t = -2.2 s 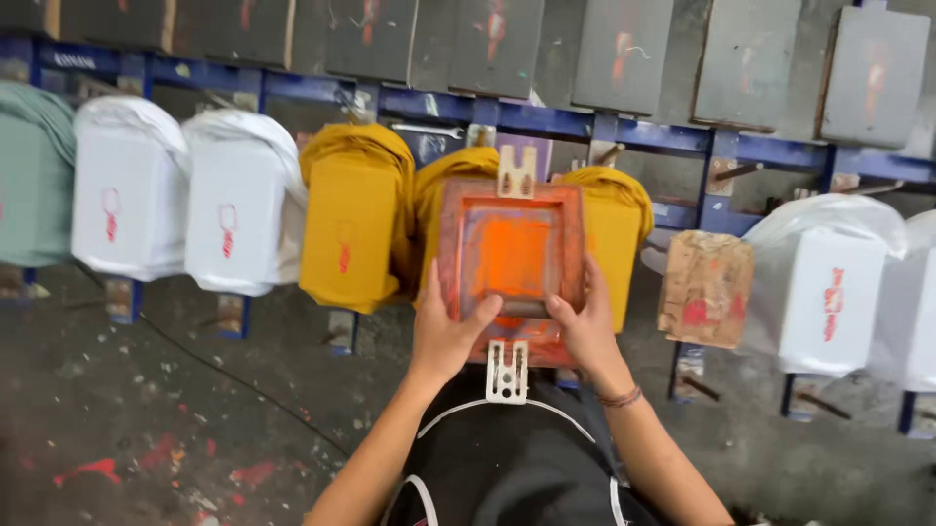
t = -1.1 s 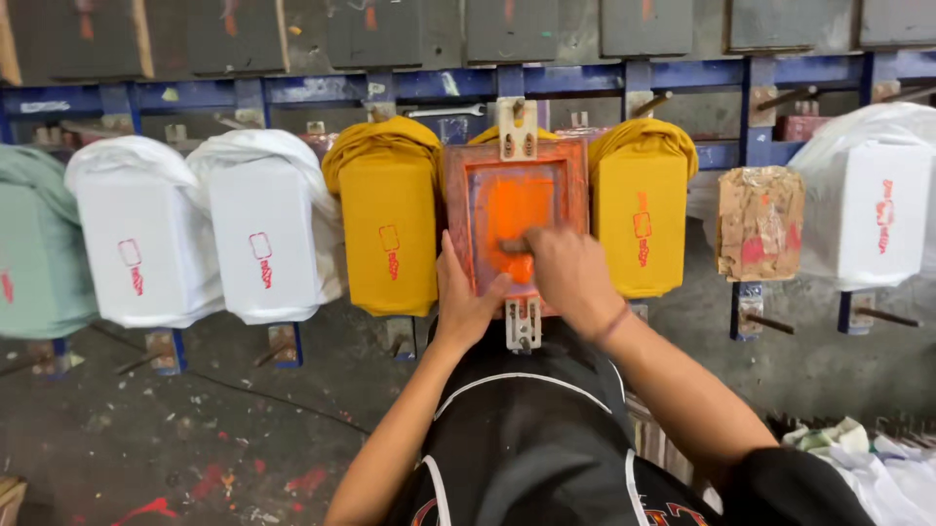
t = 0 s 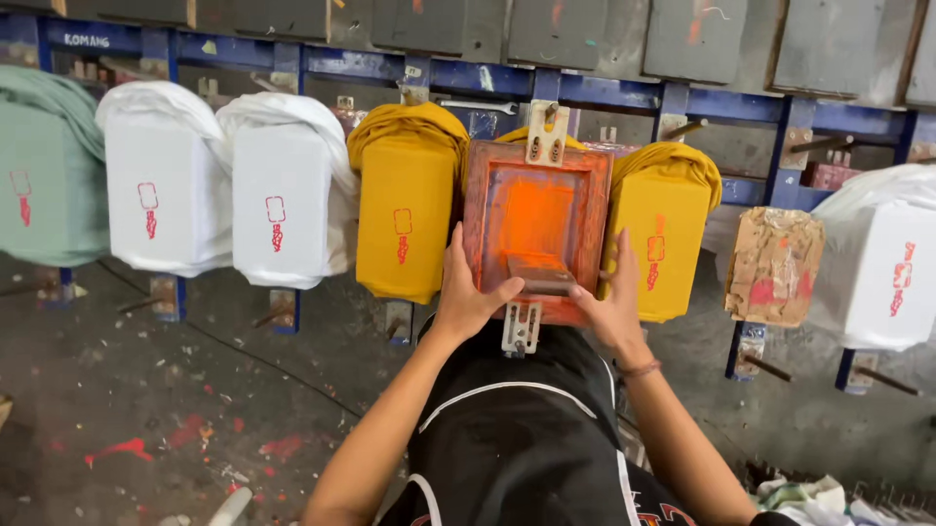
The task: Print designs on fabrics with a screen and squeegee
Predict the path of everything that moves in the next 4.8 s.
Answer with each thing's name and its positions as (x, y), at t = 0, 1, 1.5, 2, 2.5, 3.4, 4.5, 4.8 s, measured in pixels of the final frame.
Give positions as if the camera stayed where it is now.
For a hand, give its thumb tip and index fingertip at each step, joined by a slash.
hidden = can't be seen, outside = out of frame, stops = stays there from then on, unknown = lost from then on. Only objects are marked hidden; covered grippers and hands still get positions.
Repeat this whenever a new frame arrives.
orange-stained wooden printing screen: (535, 231) (374, 231) (378, 217) (373, 218) (372, 215) (300, 241) (239, 202) (216, 200)
small wooden squeegee: (540, 275) (384, 256) (384, 257) (397, 194) (389, 240) (305, 274) (246, 243) (215, 241)
left hand: (523, 285)/(456, 222) (340, 250)/(302, 210) (349, 267)/(311, 215) (343, 257)/(313, 215) (344, 260)/(315, 207) (253, 277)/(229, 232) (176, 249)/(158, 200) (182, 241)/(170, 197)
right hand: (563, 288)/(624, 230) (410, 248)/(471, 202) (403, 265)/(466, 200) (410, 213)/(397, 203) (410, 240)/(396, 231) (328, 268)/(395, 204) (285, 250)/(345, 195) (204, 255)/(282, 173)

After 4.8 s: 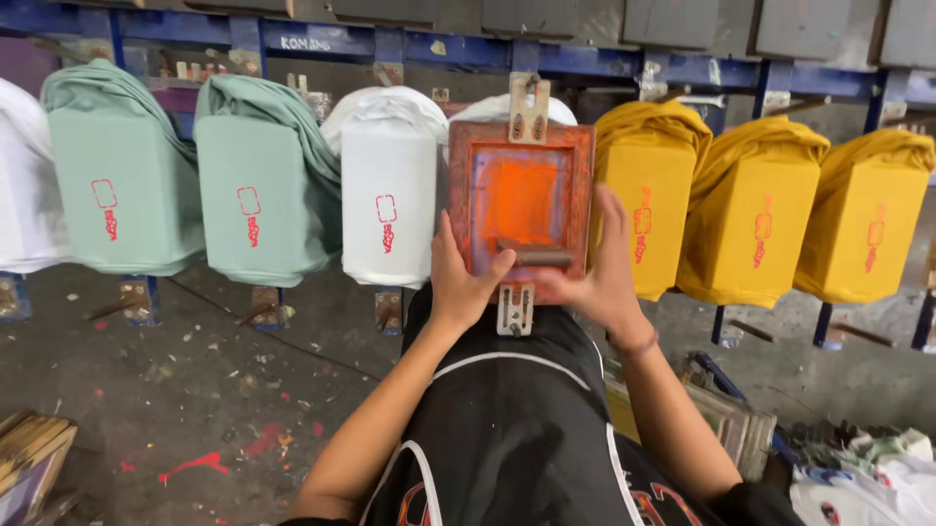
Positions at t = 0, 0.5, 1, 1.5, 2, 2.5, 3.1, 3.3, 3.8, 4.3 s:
orange-stained wooden printing screen: (521, 210) (523, 208) (523, 207) (522, 212) (378, 217) (370, 202) (358, 198) (363, 198) (361, 202) (340, 212)
small wooden squeegee: (534, 253) (522, 232) (521, 254) (530, 262) (394, 244) (375, 249) (371, 194) (365, 224) (373, 252) (347, 268)
left hand: (514, 255)/(440, 208) (511, 259)/(441, 210) (521, 275)/(441, 211) (518, 281)/(440, 222) (345, 243)/(291, 214) (346, 255)/(295, 205) (337, 256)/(292, 203) (335, 252)/(296, 203) (343, 262)/(292, 201) (298, 281)/(255, 215)
right hand: (540, 268)/(602, 181) (547, 230)/(527, 222) (540, 265)/(524, 255) (557, 267)/(597, 201) (431, 232)/(474, 188) (400, 249)/(458, 183) (396, 205)/(379, 194) (382, 232)/(366, 225) (387, 282)/(374, 220) (386, 251)/(442, 187)

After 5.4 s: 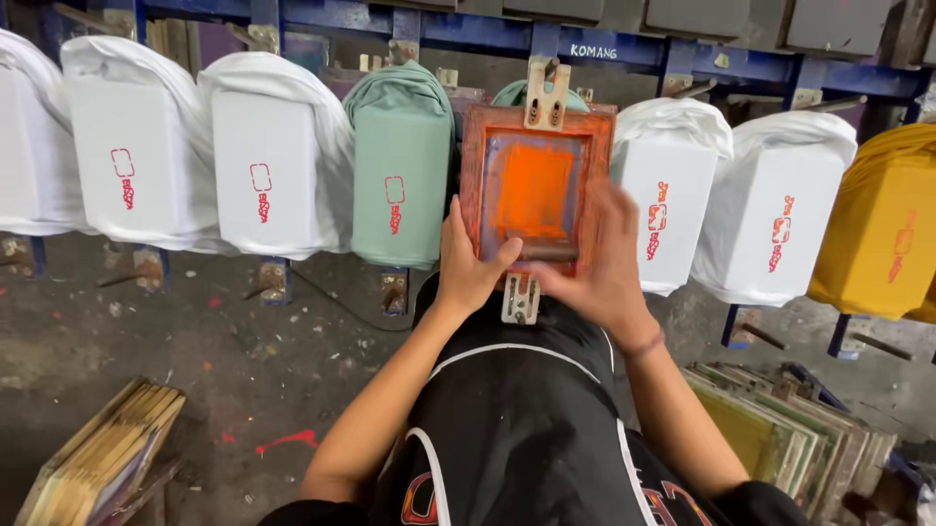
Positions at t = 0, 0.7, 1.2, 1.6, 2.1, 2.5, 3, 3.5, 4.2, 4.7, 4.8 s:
orange-stained wooden printing screen: (535, 197) (532, 197) (534, 196) (523, 205) (381, 192) (370, 188) (360, 182) (363, 176) (367, 188) (257, 196) (239, 186)
small wooden squeegee: (543, 248) (537, 165) (537, 246) (526, 264) (396, 220) (374, 239) (376, 191) (371, 151) (371, 235) (265, 229) (250, 214)
left hand: (518, 242)/(451, 197) (510, 248)/(453, 198) (521, 255)/(449, 195) (506, 269)/(431, 201) (345, 212)/(294, 185) (339, 230)/(294, 181) (340, 235)/(295, 181) (334, 237)/(296, 182) (331, 249)/(291, 181) (211, 223)/(182, 190) (177, 207)/(157, 185)
right hand: (538, 261)/(613, 172) (558, 187)/(538, 176) (535, 288)/(597, 189) (560, 252)/(602, 187) (433, 200)/(466, 171) (411, 230)/(464, 175) (390, 204)/(383, 210) (387, 170)/(375, 160) (407, 248)/(463, 177) (304, 215)/(363, 155) (298, 201)/(349, 151)

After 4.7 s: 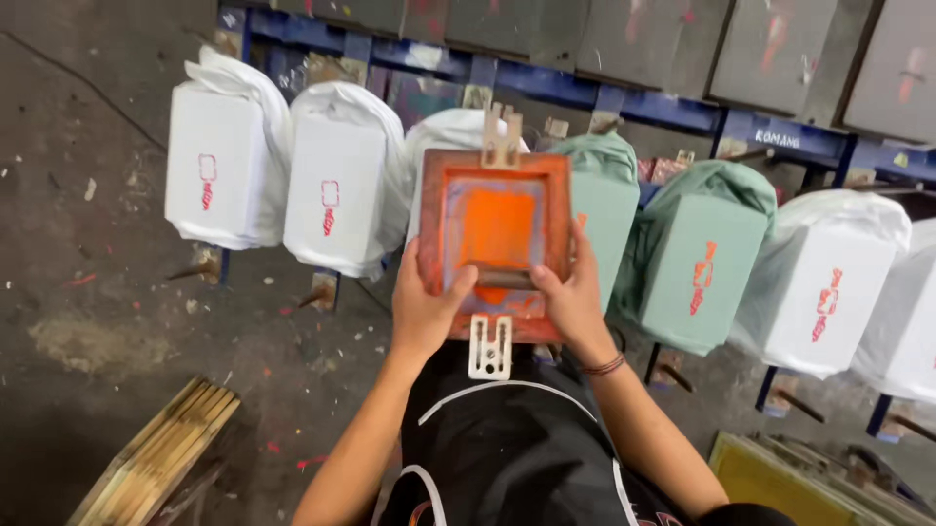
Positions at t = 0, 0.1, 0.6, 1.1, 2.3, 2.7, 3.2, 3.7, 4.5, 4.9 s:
orange-stained wooden printing screen: (494, 243) (472, 230) (447, 210) (440, 208) (443, 210) (386, 220) (301, 179) (289, 179) (276, 172) (274, 172)
small wooden squeegee: (502, 275) (481, 258) (444, 258) (440, 223) (441, 253) (382, 255) (304, 199) (275, 211) (306, 166) (324, 200)
left hand: (485, 270)/(422, 228) (458, 252)/(397, 221) (418, 257)/(372, 201) (414, 250)/(376, 200) (412, 261)/(374, 201) (345, 258)/(315, 205) (230, 184)/(225, 166) (251, 211)/(239, 171) (227, 195)/(236, 168) unknown
right hand: (533, 265)/(578, 212) (515, 249)/(554, 205) (476, 256)/(530, 203) (456, 232)/(451, 237) (469, 268)/(526, 217) (427, 261)/(483, 202) (353, 194)/(407, 168) (263, 226)/(351, 151) (318, 174)/(331, 181) (322, 213)/(345, 198)

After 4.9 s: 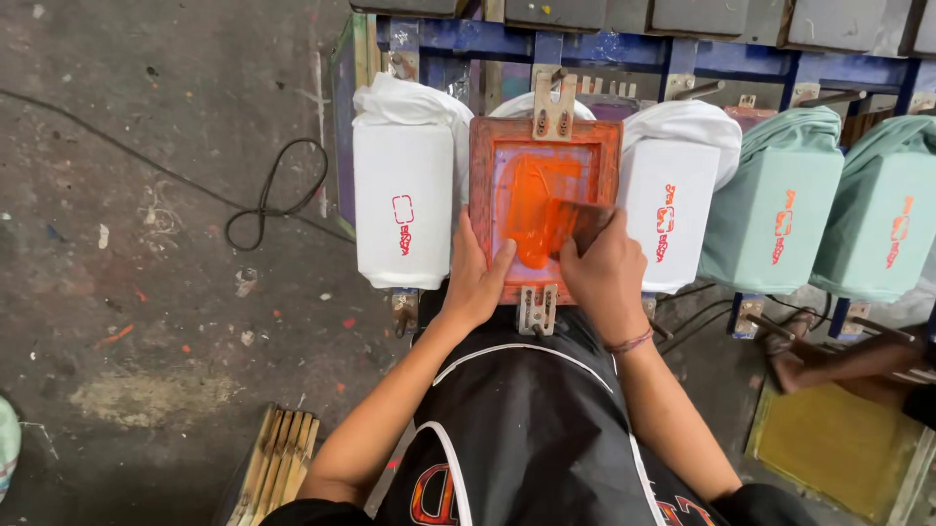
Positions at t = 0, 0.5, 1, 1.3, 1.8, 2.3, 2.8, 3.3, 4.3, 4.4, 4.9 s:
orange-stained wooden printing screen: (544, 210) (543, 211) (540, 211) (545, 213) (546, 206) (548, 210) (486, 238) (394, 197) (385, 206) stops
small wooden squeegee: (576, 228) (529, 182) (561, 210) (543, 232) (545, 244) (557, 259) (496, 277) (406, 218) (385, 247) (387, 234) (384, 197)
right hand: (569, 242)/(598, 222) (543, 196)/(546, 194) (564, 204)/(562, 210) (551, 230)/(540, 222) (555, 239)/(540, 236) (586, 272)/(636, 194) (527, 274)/(578, 187) (437, 212)/(487, 169) (390, 274)/(387, 205) (391, 241)/(385, 230) (402, 211)/(388, 210)

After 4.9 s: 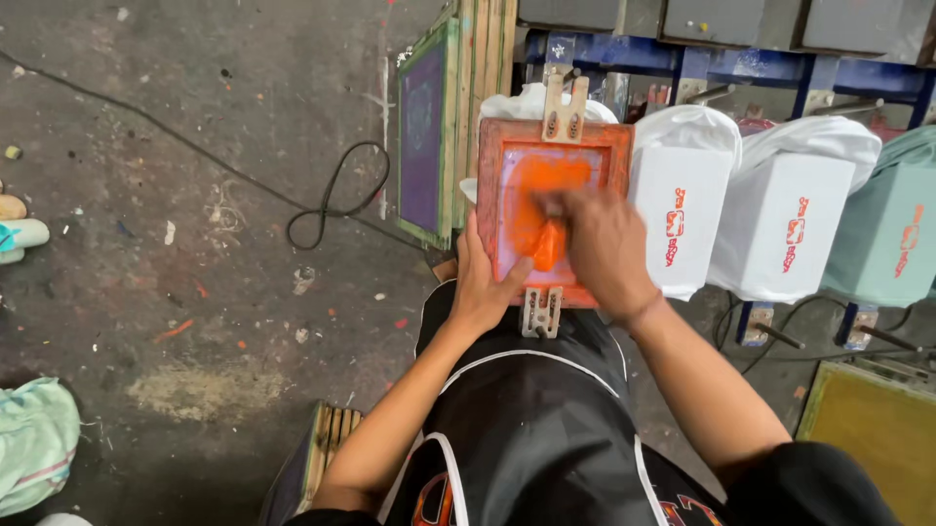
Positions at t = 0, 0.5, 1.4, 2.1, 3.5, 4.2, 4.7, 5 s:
orange-stained wooden printing screen: (553, 212) (556, 209) (754, 315) outside outside outside outside outside
small wooden squeegee: (553, 203) (555, 253) (712, 376) outside outside outside outside outside
left hand: (533, 261)/(472, 211) (552, 274)/(472, 207) (679, 404)/(644, 243) outside/(819, 485) outside outside outside outside
right hand: (568, 217)/(552, 215) (571, 257)/(553, 239) (693, 454)/(841, 369) outside outside outside outside outside

